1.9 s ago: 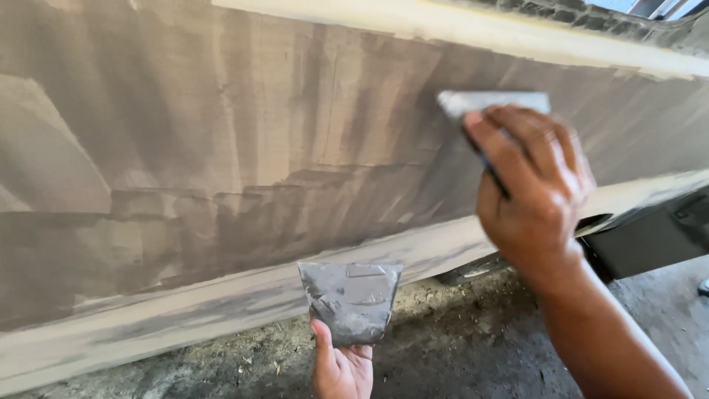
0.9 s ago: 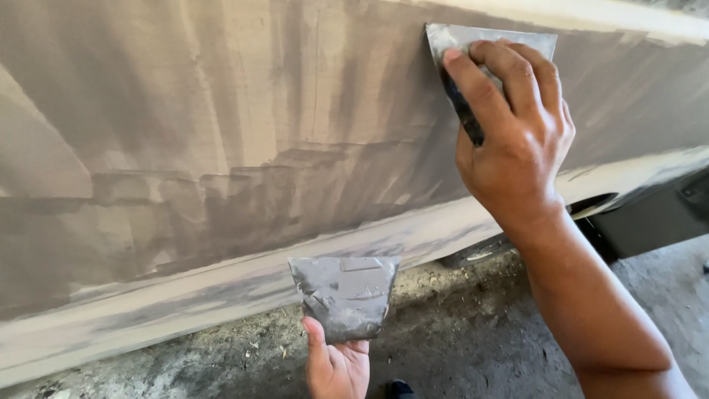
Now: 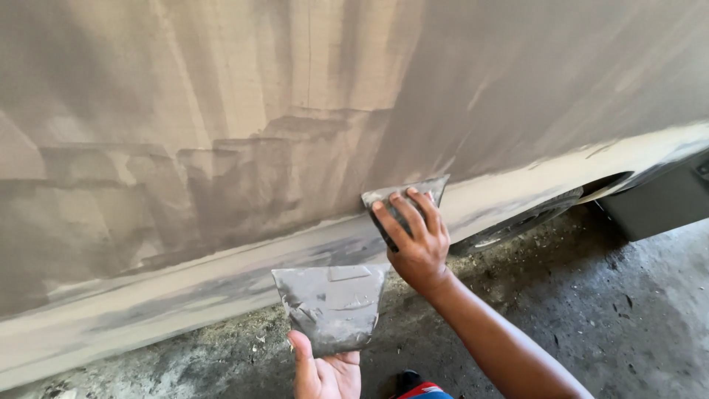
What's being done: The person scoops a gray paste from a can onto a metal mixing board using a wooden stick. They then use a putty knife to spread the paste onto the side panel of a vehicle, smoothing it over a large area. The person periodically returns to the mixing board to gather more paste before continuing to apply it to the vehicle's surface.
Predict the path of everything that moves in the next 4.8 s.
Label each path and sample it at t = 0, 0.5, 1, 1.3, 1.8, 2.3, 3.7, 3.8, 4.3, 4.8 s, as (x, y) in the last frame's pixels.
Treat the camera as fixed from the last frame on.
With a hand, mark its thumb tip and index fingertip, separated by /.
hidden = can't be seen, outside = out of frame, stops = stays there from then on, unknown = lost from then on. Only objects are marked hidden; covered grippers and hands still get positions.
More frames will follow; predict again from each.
metal putty spreader blade: (403, 202) (461, 113) (436, 141) (401, 201) (424, 137) (396, 186) (407, 65) (408, 42) (417, 38) (368, 213)
metal blade with gray paste: (329, 306) (329, 306) (327, 313) (331, 310) (327, 314) (321, 317) (315, 308) (314, 309) (319, 300) (291, 318)
left hand: (288, 337)/(310, 296) (289, 338)/(305, 301) (287, 343)/(308, 300) (289, 342)/(310, 301) (290, 342)/(308, 303) (281, 350)/(302, 307) (271, 343)/(290, 302) (270, 344)/(291, 302) (275, 334)/(298, 294) (248, 359)/(267, 311)
right hand: (389, 216)/(380, 202) (459, 135)/(446, 115) (421, 161)/(411, 140) (390, 215)/(378, 202) (424, 160)/(406, 138) (382, 204)/(372, 187) (397, 104)/(375, 63) (396, 86)/(370, 41) (403, 83)/(382, 43) (360, 234)/(338, 217)

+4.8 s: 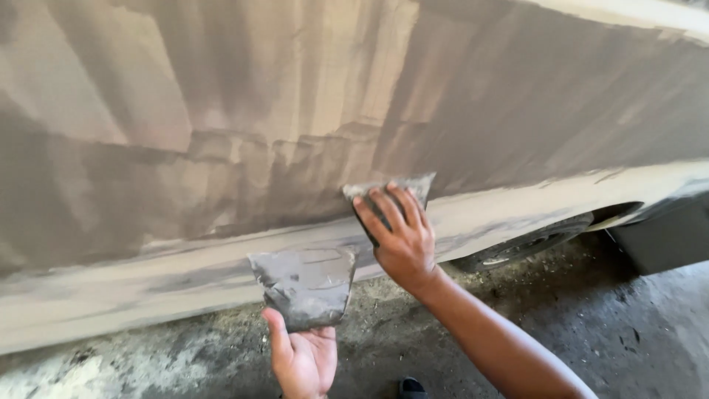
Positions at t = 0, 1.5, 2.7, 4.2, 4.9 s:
metal putty spreader blade: (388, 198) hidden (396, 47) (367, 198) (364, 220)
metal blade with gray paste: (305, 286) (314, 273) (307, 265) (285, 298) (293, 295)
left hand: (263, 315)/(284, 276) (283, 297)/(287, 263) (265, 285)/(290, 255) (243, 323)/(265, 286) (252, 322)/(271, 286)
right hand: (378, 217)/(359, 198) (416, 218)/(384, 197) (402, 81)/(378, 52) (355, 212)/(344, 195) (370, 237)/(350, 219)

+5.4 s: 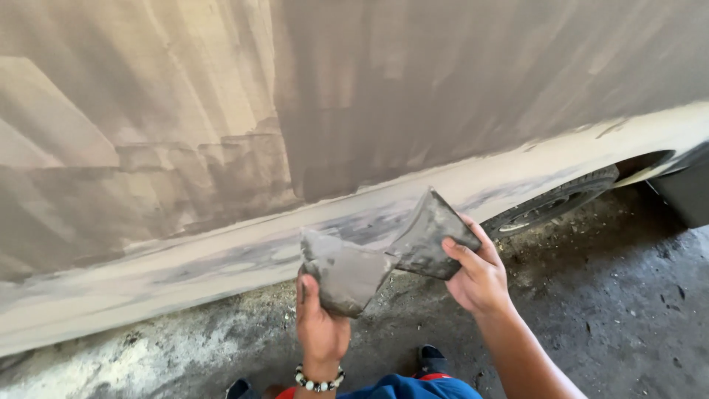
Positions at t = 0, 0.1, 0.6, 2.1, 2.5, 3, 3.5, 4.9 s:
metal putty spreader blade: (431, 239) (440, 242) (455, 215) (404, 197) (418, 88) (296, 2) (269, 7) (325, 128)
metal blade with gray paste: (343, 273) (357, 269) (379, 255) (379, 186) (348, 239) (312, 259) (321, 260) (297, 276)
left hand: (303, 278)/(316, 251) (317, 272)/(328, 247) (338, 262)/(345, 237) (396, 223)/(376, 193) (318, 242)/(330, 223) (260, 256)/(291, 235) (270, 254)/(302, 238) (245, 272)/(282, 253)
right hand: (448, 242)/(446, 217) (459, 244)/(457, 218) (473, 218)/(468, 194) (415, 184)/(403, 168) (432, 88)/(426, 61) (336, 24)/(294, 2) (309, 34)/(268, 11) (316, 142)/(297, 126)

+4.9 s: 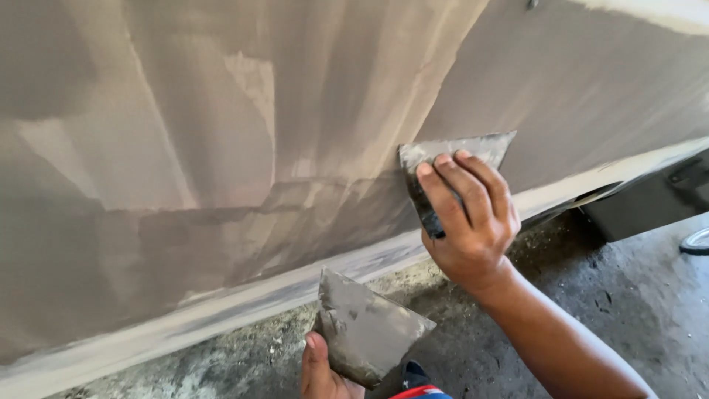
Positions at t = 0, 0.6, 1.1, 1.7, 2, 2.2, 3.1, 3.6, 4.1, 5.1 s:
metal putty spreader blade: (452, 166) (371, 240) (446, 55) (445, 75) (397, 164) (361, 213) (456, 44) (402, 169) (382, 196) (372, 237)
metal blade with gray paste: (366, 328) (347, 344) (353, 326) (353, 324) (345, 326) (340, 327) (354, 322) (353, 323) (342, 332) (345, 333)
left hand: (308, 336)/(337, 305) (288, 359)/(310, 337) (296, 337)/(322, 306) (293, 338)/(318, 309) (286, 344)/(314, 311) (284, 345)/(305, 316) (293, 335)/(320, 307) (294, 336)/(318, 308) (284, 342)/(311, 318) (289, 346)/(310, 321)
right hand: (430, 181)/(423, 166) (372, 259)/(358, 241) (470, 91)/(449, 58) (437, 109)/(425, 80) (381, 189)/(373, 170) (352, 232)/(342, 216) (456, 78)/(437, 44) (385, 192)/(376, 175) (385, 217)/(370, 202) (374, 247)/(358, 236)

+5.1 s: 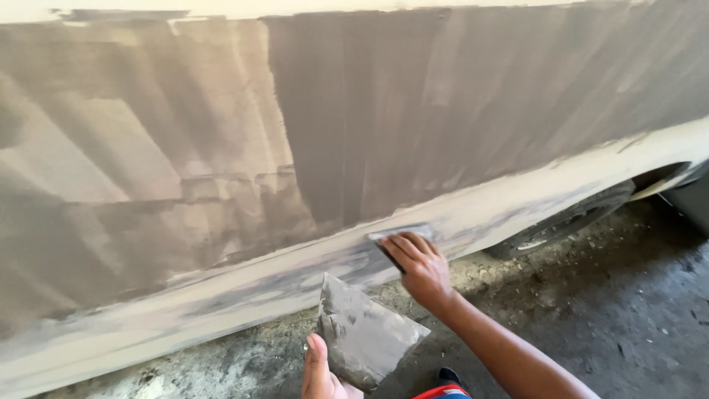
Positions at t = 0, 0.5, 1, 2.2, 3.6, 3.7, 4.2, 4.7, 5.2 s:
metal putty spreader blade: (400, 238) (419, 63) (407, 160) (378, 147) (408, 196) (442, 136) (415, 178) (448, 92) (400, 212)
metal blade with gray paste: (364, 331) (370, 322) (362, 319) (328, 321) (327, 323) (330, 321) (335, 313) (340, 316) (336, 322)
left hand: (308, 336)/(333, 315) (312, 327)/(341, 304) (304, 326)/(334, 299) (270, 336)/(302, 306) (273, 332)/(300, 300) (276, 329)/(304, 300) (280, 320)/(306, 291) (310, 328)/(310, 308) (278, 328)/(310, 297)
right hand: (402, 249)/(385, 236) (418, 90)/(395, 61) (384, 185)/(377, 164) (362, 183)/(344, 155) (410, 214)/(389, 200) (434, 163)/(417, 143) (425, 194)/(399, 177) (430, 126)/(413, 94) (391, 228)/(375, 210)

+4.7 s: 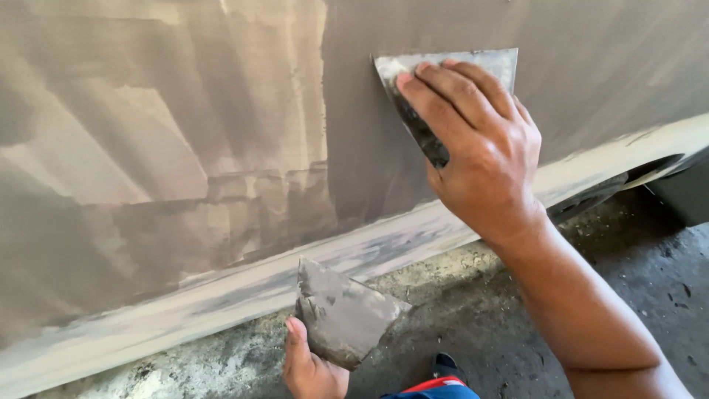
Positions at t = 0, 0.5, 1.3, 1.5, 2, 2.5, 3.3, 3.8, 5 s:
metal putty spreader blade: (443, 86) (399, 207) (404, 144) (389, 208) (424, 243) (448, 273) (464, 313) (455, 289) (411, 234)
metal blade with gray paste: (345, 314) (340, 320) (331, 317) (332, 316) (342, 302) (378, 275) (402, 247) (437, 271) (324, 292)
left hand: (315, 327)/(314, 307) (283, 328)/(313, 296) (275, 330)/(306, 299) (274, 330)/(301, 296) (304, 302)/(319, 283) (345, 269)/(360, 266) (373, 244)/(387, 243) (436, 286)/(437, 262) (292, 293)/(308, 275)
right hand: (427, 120)/(408, 89) (392, 224)/(375, 206) (383, 169)/(372, 154) (377, 227)/(360, 213) (438, 241)/(432, 221) (463, 281)/(460, 258) (465, 314)/(456, 298) (464, 283)/(459, 263) (407, 242)/(419, 224)

